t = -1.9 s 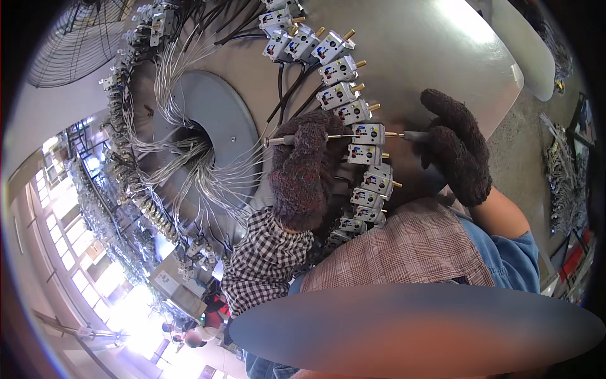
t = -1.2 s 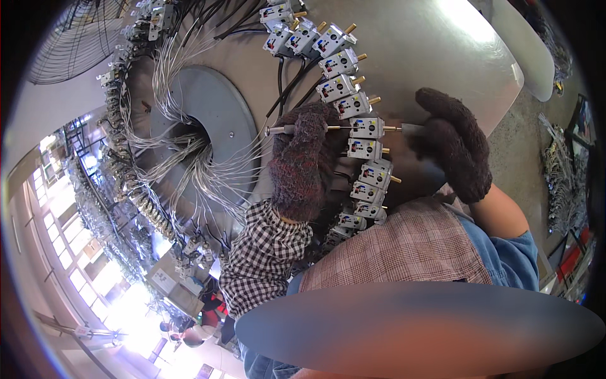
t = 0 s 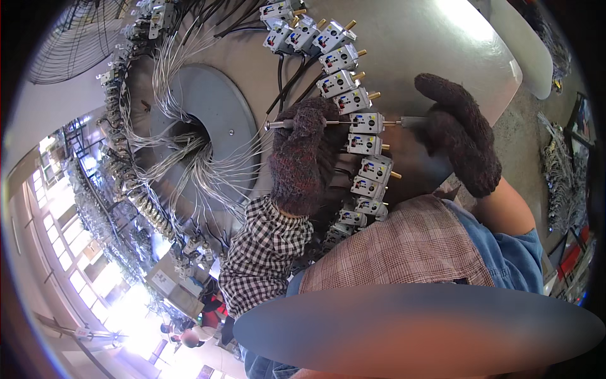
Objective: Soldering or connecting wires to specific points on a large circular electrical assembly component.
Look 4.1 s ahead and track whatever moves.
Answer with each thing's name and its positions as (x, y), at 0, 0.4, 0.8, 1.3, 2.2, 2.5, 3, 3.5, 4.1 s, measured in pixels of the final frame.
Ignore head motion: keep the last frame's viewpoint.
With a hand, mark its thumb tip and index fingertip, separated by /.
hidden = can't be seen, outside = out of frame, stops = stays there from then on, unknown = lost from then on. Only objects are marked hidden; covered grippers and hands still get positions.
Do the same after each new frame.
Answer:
slim silver screwdriver: (288, 124) (287, 125) (287, 126) (290, 145) (292, 136) (296, 130) (300, 146) (299, 136) (298, 131)
gray-handled screwdriver: (412, 122) (411, 123) (413, 125) (413, 153) (409, 146) (412, 144) (397, 143) (399, 141) (410, 138)
left hand: (310, 110)/(332, 108) (310, 110)/(331, 107) (309, 113)/(331, 110) (314, 133)/(331, 124) (315, 126)/(336, 122) (319, 124)/(336, 117) (344, 156)/(351, 133) (344, 144)/(341, 123) (337, 132)/(339, 116)
right hand: (437, 114)/(425, 77) (436, 110)/(422, 80) (439, 118)/(428, 83) (437, 153)/(430, 115) (429, 152)/(427, 115) (429, 153)/(422, 116) (422, 134)/(411, 107) (424, 126)/(406, 116) (430, 139)/(415, 120)

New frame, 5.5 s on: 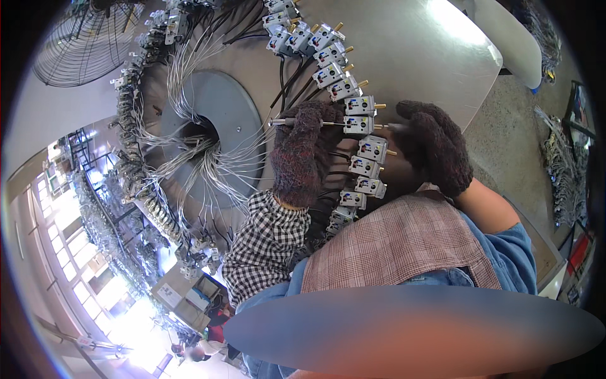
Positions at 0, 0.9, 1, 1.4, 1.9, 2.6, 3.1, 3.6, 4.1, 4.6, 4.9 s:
slim silver screwdriver: (290, 121) (288, 124) (289, 123) (290, 124) (290, 151) (304, 145) (304, 142) stops
gray-handled screwdriver: (397, 127) (396, 129) (397, 129) (399, 128) (425, 151) (413, 160) (410, 154) (410, 156) (409, 156) stops
left hand: (310, 110)/(328, 108) (309, 113)/(324, 112) (309, 112)/(324, 111) (313, 112)/(329, 112) (312, 140)/(337, 137) (322, 137)/(347, 134) (324, 133)/(346, 135) (323, 132)/(343, 129) (321, 129)/(343, 129) (325, 127)/(351, 128) (328, 125)/(350, 128)
right hand: (417, 124)/(404, 109) (418, 125)/(404, 108) (419, 124)/(404, 107) (421, 120)/(407, 104) (446, 147)/(437, 125) (429, 167)/(429, 135) (433, 158)/(425, 131) (435, 161)/(425, 134) (431, 154)/(424, 128) (430, 148)/(423, 127) (429, 147)/(417, 130)

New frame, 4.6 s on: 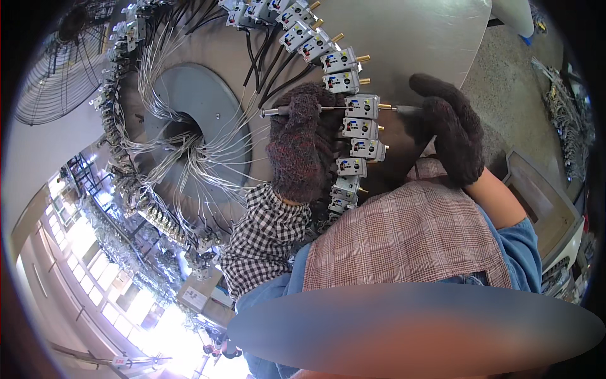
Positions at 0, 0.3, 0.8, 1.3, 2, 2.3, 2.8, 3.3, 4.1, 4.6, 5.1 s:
slim silver screwdriver: (283, 111) (286, 110) (281, 110) (281, 109) (282, 109) (282, 109) (276, 134) (281, 128) (277, 122) stops
gray-handled screwdriver: (408, 110) (408, 107) (409, 110) (409, 110) (409, 109) (409, 111) (407, 136) (402, 133) (398, 132) stops
left hand: (302, 92)/(335, 90) (306, 89)/(335, 90) (302, 92)/(328, 91) (302, 92)/(331, 90) (304, 92)/(327, 91) (303, 92)/(331, 91) (296, 120)/(319, 117) (300, 118)/(323, 113) (296, 110)/(323, 107) stops
right hand: (431, 99)/(418, 78) (429, 99)/(412, 83) (433, 107)/(417, 82) (434, 107)/(420, 82) (432, 109)/(418, 87) (433, 110)/(421, 82) (431, 134)/(419, 108) (424, 135)/(411, 112) (417, 152)/(404, 125) (409, 169)/(407, 134) (409, 171)/(405, 137)

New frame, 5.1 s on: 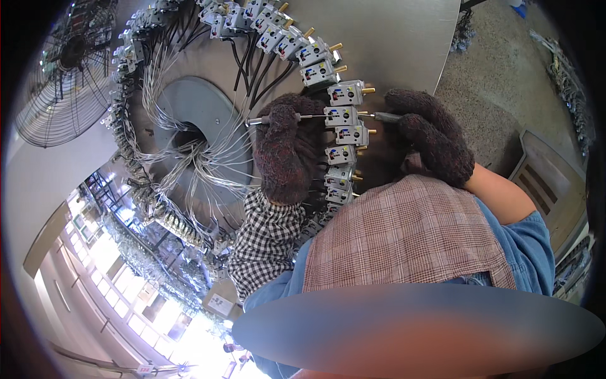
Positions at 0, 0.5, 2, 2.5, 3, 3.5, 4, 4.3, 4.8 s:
right hand: (404, 153)/(396, 119) (406, 150)/(397, 118) (401, 126)/(391, 96) (405, 112)/(394, 95) (404, 103)/(387, 89) (408, 105)/(390, 84) (401, 106)/(388, 90) (405, 112)/(394, 80) (404, 100)/(394, 75)

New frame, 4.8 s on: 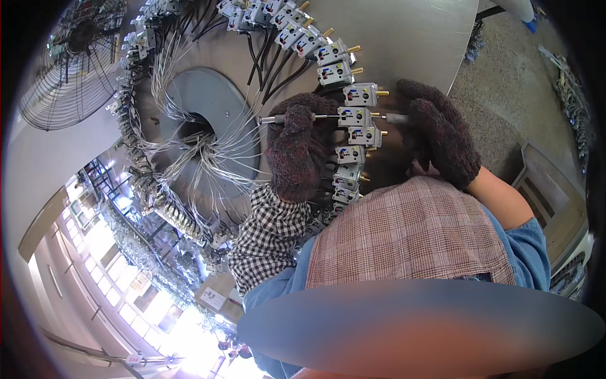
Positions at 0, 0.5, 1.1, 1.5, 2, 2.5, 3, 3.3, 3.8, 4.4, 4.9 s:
slim silver screwdriver: (279, 119) (279, 118) (278, 118) (278, 117) (273, 90) (222, 19) (166, 98) (191, 57) (226, 19) (229, 23) (232, 28)
gray-handled screwdriver: (397, 118) (397, 115) (396, 117) (398, 118) (378, 53) outside outside outside outside outside outside
bundle of metal thermostats with capillary wires: (354, 117) (354, 117) (354, 117) (354, 117) (352, 89) outside outside outside (305, 1) stops
left hand: (300, 107)/(320, 101) (300, 105)/(323, 102) (299, 106)/(320, 101) (298, 106)/(320, 100) (290, 77)/(322, 73) (240, 8)/(251, 0) (174, 81)/(177, 70) (195, 37)/(207, 27) outside (241, 6)/(268, 3) (246, 8)/(269, 2)
right hand: (416, 107)/(406, 82) (415, 102)/(404, 86) (414, 106)/(401, 88) (419, 115)/(404, 93) (400, 56)/(376, 38) outside outside outside outside outside outside

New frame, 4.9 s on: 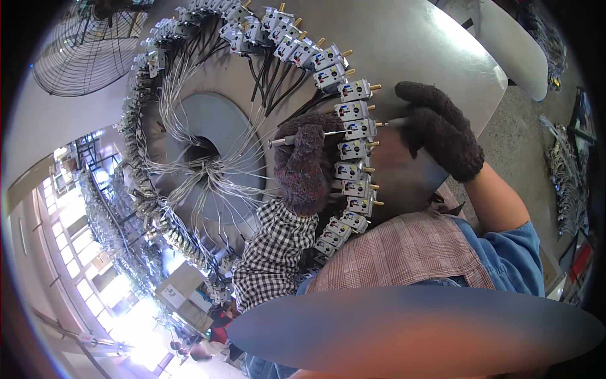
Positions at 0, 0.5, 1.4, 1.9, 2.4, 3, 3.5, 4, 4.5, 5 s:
slim silver screwdriver: (290, 140) (291, 143) (291, 138) (289, 136) (288, 136) (287, 136) (288, 135) (283, 164) (288, 163) (287, 161)
gray-handled screwdriver: (399, 122) (402, 124) (402, 121) (401, 120) (401, 120) (400, 117) (401, 118) (403, 138) (397, 139) (396, 137)
left hand: (310, 125)/(331, 119) (313, 127)/(335, 122) (312, 121)/(328, 115) (309, 121)/(329, 115) (307, 120)/(329, 114) (308, 120)/(329, 114) (307, 123)/(325, 115) (304, 150)/(334, 145) (311, 149)/(333, 140) (304, 141)/(335, 138)
right hand: (419, 110)/(403, 87) (420, 102)/(404, 91) (418, 99)/(402, 92) (418, 100)/(402, 86) (418, 98)/(403, 87) (417, 102)/(403, 101) (417, 100)/(402, 94) (422, 121)/(409, 105) (417, 134)/(403, 104) (414, 130)/(400, 106)

